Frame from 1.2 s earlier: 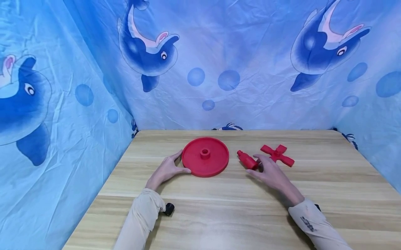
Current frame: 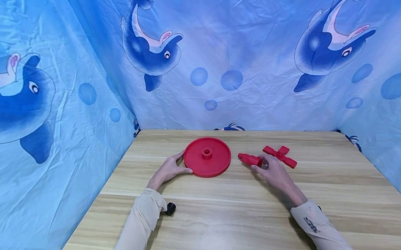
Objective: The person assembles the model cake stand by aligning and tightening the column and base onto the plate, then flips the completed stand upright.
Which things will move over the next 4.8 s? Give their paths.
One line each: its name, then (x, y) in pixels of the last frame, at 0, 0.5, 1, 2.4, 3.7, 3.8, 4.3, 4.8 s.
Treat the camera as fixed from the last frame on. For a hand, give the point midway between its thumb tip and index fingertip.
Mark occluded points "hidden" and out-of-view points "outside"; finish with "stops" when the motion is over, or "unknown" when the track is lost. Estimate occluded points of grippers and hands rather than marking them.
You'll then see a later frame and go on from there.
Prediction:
red threaded column: (251, 160) (253, 157) (249, 153) (228, 151) (215, 148) (215, 148) (212, 147) (209, 146)
right hand: (253, 164) (256, 159) (253, 156) (229, 150) (215, 147) (214, 146) (209, 144) (205, 141)

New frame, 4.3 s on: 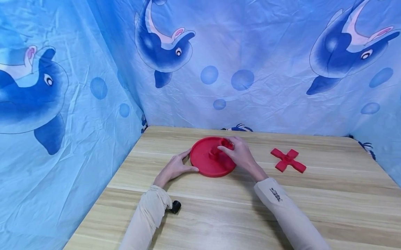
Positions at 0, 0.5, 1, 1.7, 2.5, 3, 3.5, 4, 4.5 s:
right hand: (218, 144) (213, 140) (213, 139) (210, 140) stops

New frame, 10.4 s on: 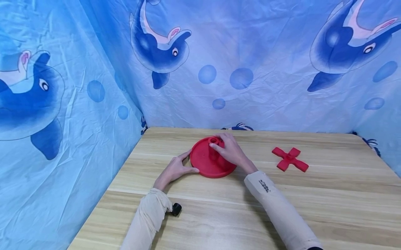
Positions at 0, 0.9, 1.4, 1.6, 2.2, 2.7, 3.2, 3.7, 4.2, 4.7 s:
right hand: (210, 142) (246, 142) (272, 144) (281, 146) (299, 155) (304, 158) (303, 164) stops

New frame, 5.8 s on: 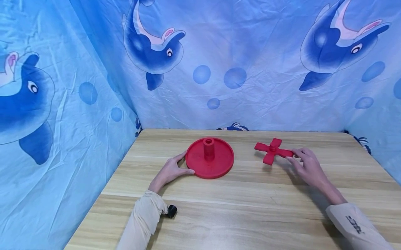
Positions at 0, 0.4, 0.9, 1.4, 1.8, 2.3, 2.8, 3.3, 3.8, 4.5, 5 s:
red cross-shaped base: (273, 151) (266, 147) (257, 145) (249, 143) (243, 141) (238, 140) (233, 140) (226, 139) (223, 139) (221, 139) (214, 141)
right hand: (287, 156) (280, 154) (271, 150) (262, 147) (256, 145) (251, 145) (245, 144) (238, 142) (235, 141) (234, 140) (226, 143)

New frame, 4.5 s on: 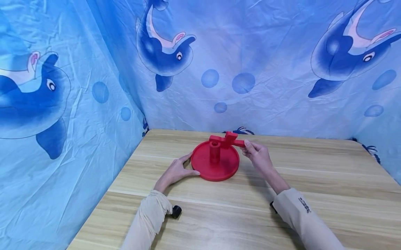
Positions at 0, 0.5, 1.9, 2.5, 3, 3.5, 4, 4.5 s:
red cross-shaped base: (227, 142) (220, 144) (215, 139) stops
right hand: (240, 143) (232, 146) (227, 143) (221, 148) (218, 152) (227, 146) stops

